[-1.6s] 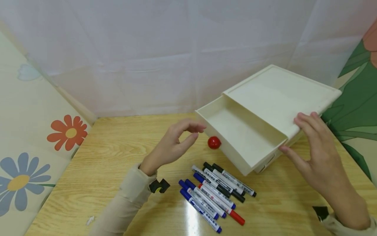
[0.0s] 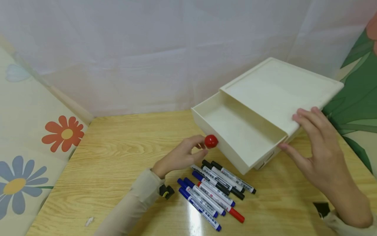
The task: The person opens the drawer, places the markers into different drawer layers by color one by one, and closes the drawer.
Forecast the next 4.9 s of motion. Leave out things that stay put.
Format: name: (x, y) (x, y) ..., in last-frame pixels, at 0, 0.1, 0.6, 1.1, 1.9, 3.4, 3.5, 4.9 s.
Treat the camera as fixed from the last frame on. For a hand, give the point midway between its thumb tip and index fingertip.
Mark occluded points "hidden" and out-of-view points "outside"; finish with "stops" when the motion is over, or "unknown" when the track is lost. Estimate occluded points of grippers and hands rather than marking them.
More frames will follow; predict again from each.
left hand: (214, 151) (215, 152) (219, 155) (221, 161) (222, 168) stops

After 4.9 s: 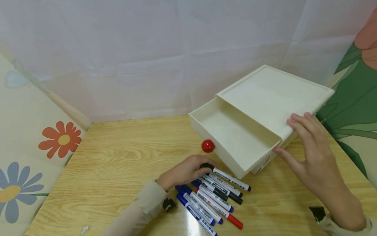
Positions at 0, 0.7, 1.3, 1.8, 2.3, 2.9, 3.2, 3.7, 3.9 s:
white marker with black cap: (227, 177) (220, 177) (215, 178) (215, 177) (216, 174) (223, 158) (225, 143) (229, 134) (229, 134)
left hand: (218, 170) (210, 170) (203, 170) (202, 169) (201, 164) (205, 146) (208, 133) (213, 124) (215, 123)

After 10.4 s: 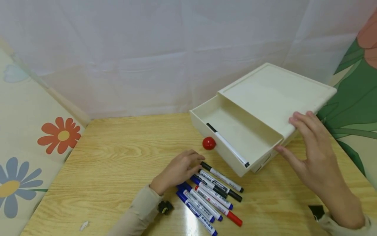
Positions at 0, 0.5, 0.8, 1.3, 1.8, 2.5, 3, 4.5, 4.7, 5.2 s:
white marker with black cap: (222, 177) (222, 177) (221, 177) (222, 178) (219, 178) (217, 176) (214, 174) (210, 174) (210, 174) (217, 179)
left hand: (207, 165) (208, 166) (208, 167) (207, 168) (207, 170) (207, 170) (204, 167) (195, 165) (196, 166) (199, 170)

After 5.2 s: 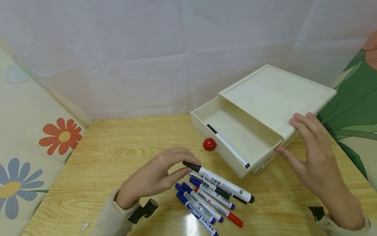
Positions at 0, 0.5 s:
white marker with black cap: (218, 181) (225, 174)
left hand: (200, 171) (202, 163)

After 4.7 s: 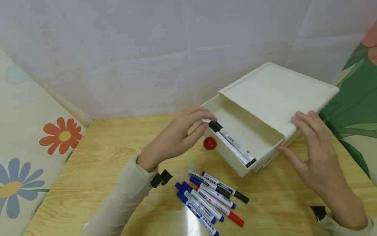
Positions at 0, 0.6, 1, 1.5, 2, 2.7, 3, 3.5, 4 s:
left hand: (216, 122) (203, 129) (198, 136) (198, 145) (202, 152) (210, 160) (213, 163) (214, 167) (216, 173)

